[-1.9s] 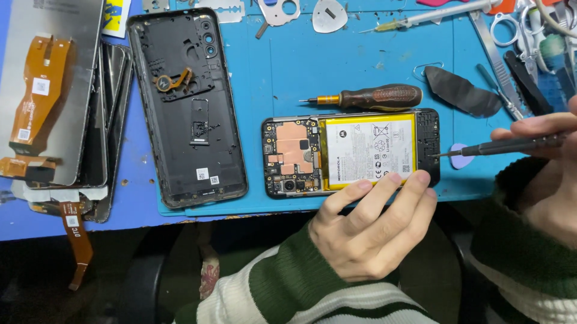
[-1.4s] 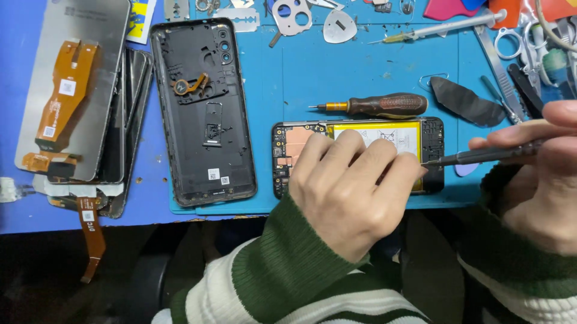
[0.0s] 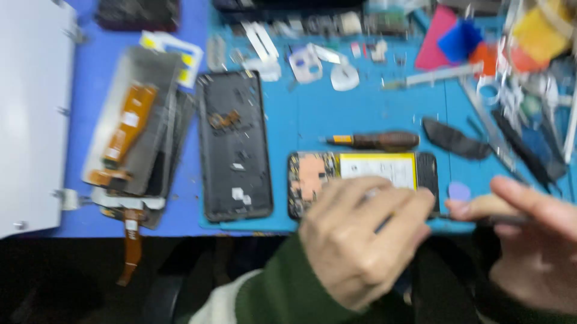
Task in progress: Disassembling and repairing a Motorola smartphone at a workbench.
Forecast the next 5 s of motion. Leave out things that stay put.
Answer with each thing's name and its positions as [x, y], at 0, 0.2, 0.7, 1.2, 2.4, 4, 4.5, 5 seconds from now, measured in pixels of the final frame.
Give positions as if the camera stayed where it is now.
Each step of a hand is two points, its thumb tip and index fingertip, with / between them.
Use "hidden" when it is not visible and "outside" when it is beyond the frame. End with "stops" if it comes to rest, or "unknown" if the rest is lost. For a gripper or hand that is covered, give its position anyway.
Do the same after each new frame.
gray metal precision screwdriver: [496, 220] [476, 235] [480, 218] [480, 219] [507, 233] [513, 230] [513, 220] [512, 225]
left hand: [430, 225]/[430, 204] [462, 243]/[472, 208] [488, 246]/[480, 181] [484, 239]/[488, 203] [419, 259]/[426, 254] [415, 260]/[421, 255] [416, 256]/[420, 257] [421, 260]/[421, 251]
right hand: [505, 247]/[521, 200] [477, 245]/[492, 214] [489, 226]/[493, 194] [499, 229]/[497, 192] [514, 230]/[543, 209] [536, 269]/[532, 213] [548, 246]/[523, 185] [543, 242]/[539, 219]

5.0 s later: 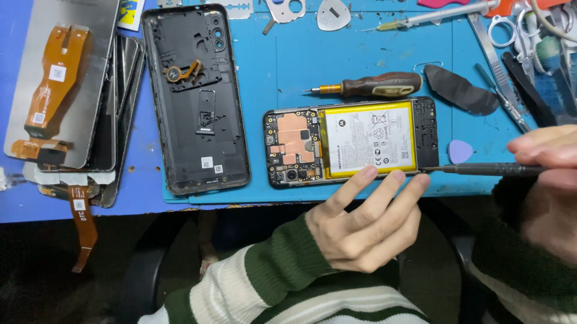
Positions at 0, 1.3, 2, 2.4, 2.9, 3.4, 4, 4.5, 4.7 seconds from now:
gray metal precision screwdriver: [505, 170] [495, 162] [501, 165] [514, 157] [509, 162] [510, 165] [474, 170] [487, 177] [488, 172]
left hand: [413, 222]/[411, 210] [421, 217]/[426, 208] [416, 164]/[410, 172] [245, 135]/[243, 144] [251, 144]/[252, 143] [381, 185]/[383, 177] [493, 205]/[507, 183] [511, 202]/[542, 167] [504, 182]/[494, 173]
right hand: [536, 187]/[537, 162] [502, 157]/[522, 110] [517, 176]/[526, 132] [535, 153]/[521, 142] [551, 149]/[556, 107] [548, 154]/[559, 109] [476, 189]/[501, 168] [504, 179]/[520, 155] [489, 180]/[522, 142]

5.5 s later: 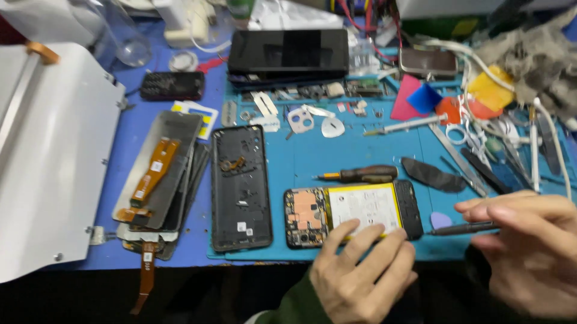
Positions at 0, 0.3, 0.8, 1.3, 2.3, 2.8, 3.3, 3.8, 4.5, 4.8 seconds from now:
gray metal precision screwdriver: [476, 228] [493, 227] [495, 245] [491, 232] [497, 227] [505, 235] [481, 211] [472, 201] [440, 210] [446, 211]
left hand: [422, 275]/[410, 249] [410, 256]/[409, 246] [399, 254]/[406, 248] [401, 255]/[406, 247] [408, 256]/[404, 250] [399, 217]/[403, 236] [257, 205]/[253, 211] [338, 230]/[335, 217] [457, 234]/[445, 189] [447, 220]/[445, 211]
right hand: [486, 231]/[495, 210] [515, 241]/[527, 210] [529, 245]/[509, 231] [517, 263]/[497, 193] [536, 215]/[517, 204] [542, 217]/[520, 216] [529, 201]/[526, 171] [490, 221]/[480, 159] [461, 202]/[465, 187] [471, 196]/[454, 184]

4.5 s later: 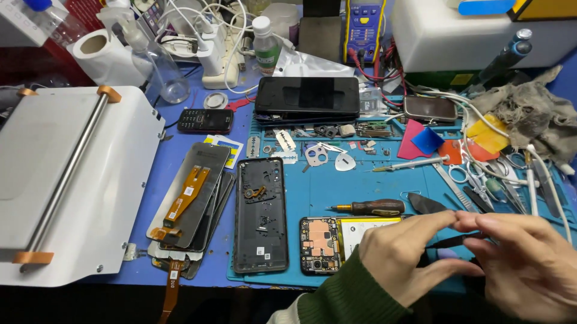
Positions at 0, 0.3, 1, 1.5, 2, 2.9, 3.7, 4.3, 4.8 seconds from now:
gray metal precision screwdriver: [455, 241] [460, 242] [468, 243] [480, 230] [484, 240] [490, 231] [490, 237] [493, 244] [497, 250]
left hand: [470, 263]/[458, 220] [461, 250]/[458, 241] [431, 271]/[429, 262] [427, 287]/[435, 263] [419, 267]/[428, 256] [424, 267]/[429, 256] [421, 267]/[428, 256] stops
right hand: [475, 234]/[477, 219] [483, 228]/[467, 216] [481, 233]/[492, 220] [503, 230]/[493, 205] [516, 238]/[518, 218] [501, 236]/[498, 208] [501, 226]/[497, 208] [515, 251]/[508, 235] [536, 251]/[524, 229]

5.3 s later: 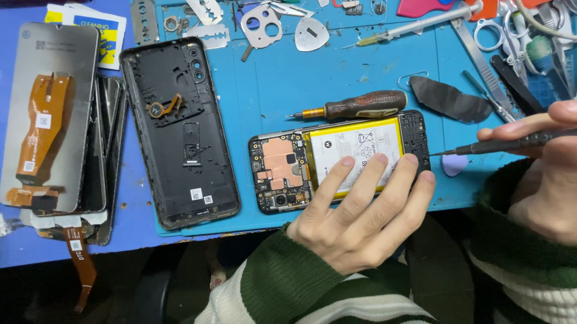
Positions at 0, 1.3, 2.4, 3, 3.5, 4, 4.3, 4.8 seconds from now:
gray metal precision screwdriver: [505, 145] [504, 141] [505, 142] [508, 141] [451, 199] [403, 206] [450, 245] [447, 266]
brown-handled screwdriver with gold collar: [355, 107] [355, 107] [355, 107] [355, 107] [355, 107] [355, 107] [358, 118] [469, 95]
left hand: [417, 198]/[425, 177] [415, 196]/[425, 179] [418, 198]/[425, 180] [417, 199]/[428, 181] [424, 229]/[412, 175] [381, 223]/[383, 188] [395, 240]/[403, 208] [421, 218]/[415, 223]
right hand: [563, 146]/[553, 111] [544, 149]/[547, 100] [551, 150]/[548, 103] [567, 136]/[569, 96] [450, 205]/[470, 180] [390, 114]/[389, 65] [408, 117]/[390, 84] [490, 109]/[505, 56]

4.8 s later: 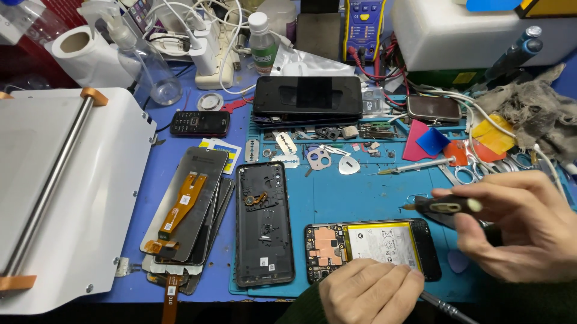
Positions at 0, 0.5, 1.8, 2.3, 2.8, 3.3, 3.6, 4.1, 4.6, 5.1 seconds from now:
gray metal precision screwdriver: [442, 305] [445, 304] [443, 294] [444, 293] [435, 267] [410, 243] [400, 245] stops
brown-handled screwdriver with gold collar: [442, 206] [446, 201] [493, 239] [493, 238] [498, 233] [526, 228] [473, 223] [476, 226] [375, 191] [337, 202]
left hand: [420, 270]/[419, 276] [413, 270]/[416, 268] [403, 265]/[407, 260] [403, 265]/[406, 260] [393, 253]/[396, 246] [382, 241]/[386, 237] [404, 248]/[388, 229] [340, 228]/[350, 244] [262, 230]/[259, 224] [345, 252]/[344, 251]
right hand: [460, 216]/[457, 188] [425, 208]/[434, 187] [475, 241]/[489, 227] [477, 240]/[490, 228] [503, 233]/[499, 226] [541, 227]/[515, 220] [481, 223]/[491, 210] [492, 224]/[480, 218] [398, 193]/[389, 174] [398, 235]/[389, 201]

